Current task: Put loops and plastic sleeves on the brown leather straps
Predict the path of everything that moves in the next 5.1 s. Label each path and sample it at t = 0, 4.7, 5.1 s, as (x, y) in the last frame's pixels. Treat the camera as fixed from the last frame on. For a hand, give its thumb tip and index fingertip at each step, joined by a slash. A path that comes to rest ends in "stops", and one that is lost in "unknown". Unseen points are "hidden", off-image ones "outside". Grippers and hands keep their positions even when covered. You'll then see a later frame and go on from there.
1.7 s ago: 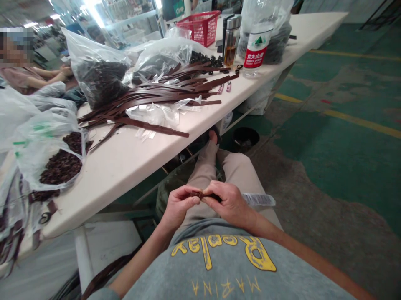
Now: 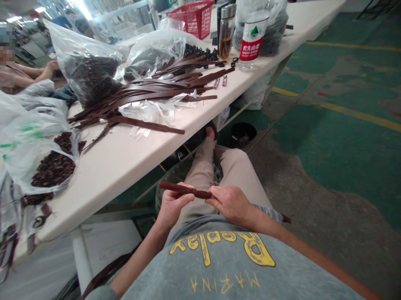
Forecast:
left hand: (194, 196)/(192, 190) (100, 146)/(107, 147) (156, 169)/(163, 171)
right hand: (206, 200)/(210, 199) (220, 164)/(219, 160) (181, 131)/(183, 129)

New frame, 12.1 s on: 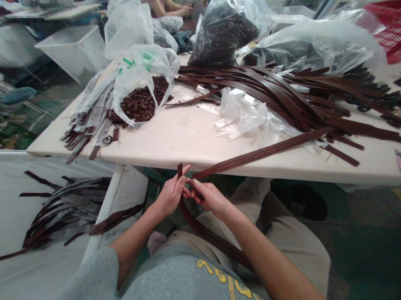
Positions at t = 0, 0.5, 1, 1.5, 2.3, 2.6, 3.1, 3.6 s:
brown leather strap: (219, 243) (218, 242) (216, 242) (214, 241) (210, 241) (209, 244) (206, 240) (212, 244)
pink thread snips: (193, 186) (196, 187) (193, 191) (192, 185) (189, 185) (189, 184) (208, 176) (231, 139)
left hand: (184, 176)/(187, 166) (183, 176)/(186, 164) (182, 178)/(185, 165) (180, 178)/(185, 165) (171, 176)/(179, 163) (170, 182)/(180, 166) (163, 173)/(177, 164) (173, 171)/(188, 168)
right hand: (191, 177)/(193, 197) (195, 179)/(196, 197) (191, 183)/(193, 202) (189, 179)/(193, 197) (188, 178)/(189, 198) (187, 177)/(190, 196) (206, 166)/(202, 184) (224, 150)/(224, 139)

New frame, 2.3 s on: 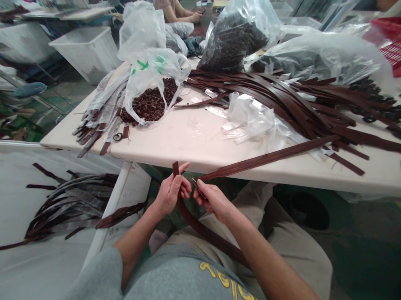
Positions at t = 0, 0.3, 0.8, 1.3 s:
pink thread snips: (197, 185) (196, 184) (216, 177) (241, 142)
left hand: (180, 174)/(186, 163) (179, 180)/(188, 166) (173, 171)/(185, 164) (183, 170)/(196, 169)
right hand: (196, 178)/(195, 197) (195, 177)/(196, 195) (216, 167)/(209, 184) (234, 152)/(233, 141)

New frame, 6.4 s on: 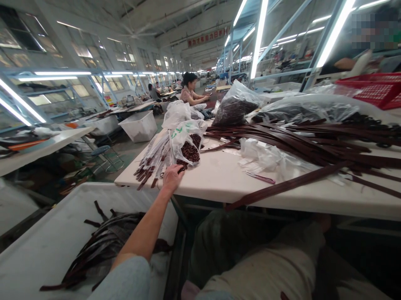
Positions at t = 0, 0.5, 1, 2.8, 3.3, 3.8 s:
small brown leather loop: (181, 169) (180, 168) (203, 174) hidden hidden (288, 278)
left hand: (182, 171)/(183, 167) (179, 169)/(180, 168) (203, 173)/(203, 173) unknown

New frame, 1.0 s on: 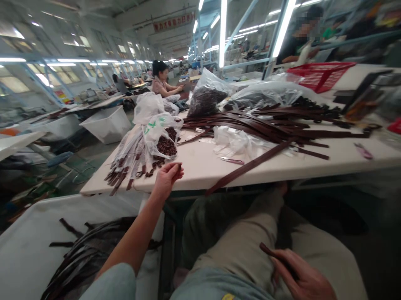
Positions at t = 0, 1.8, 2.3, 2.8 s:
small brown leather loop: (179, 166) hidden hidden (254, 240)

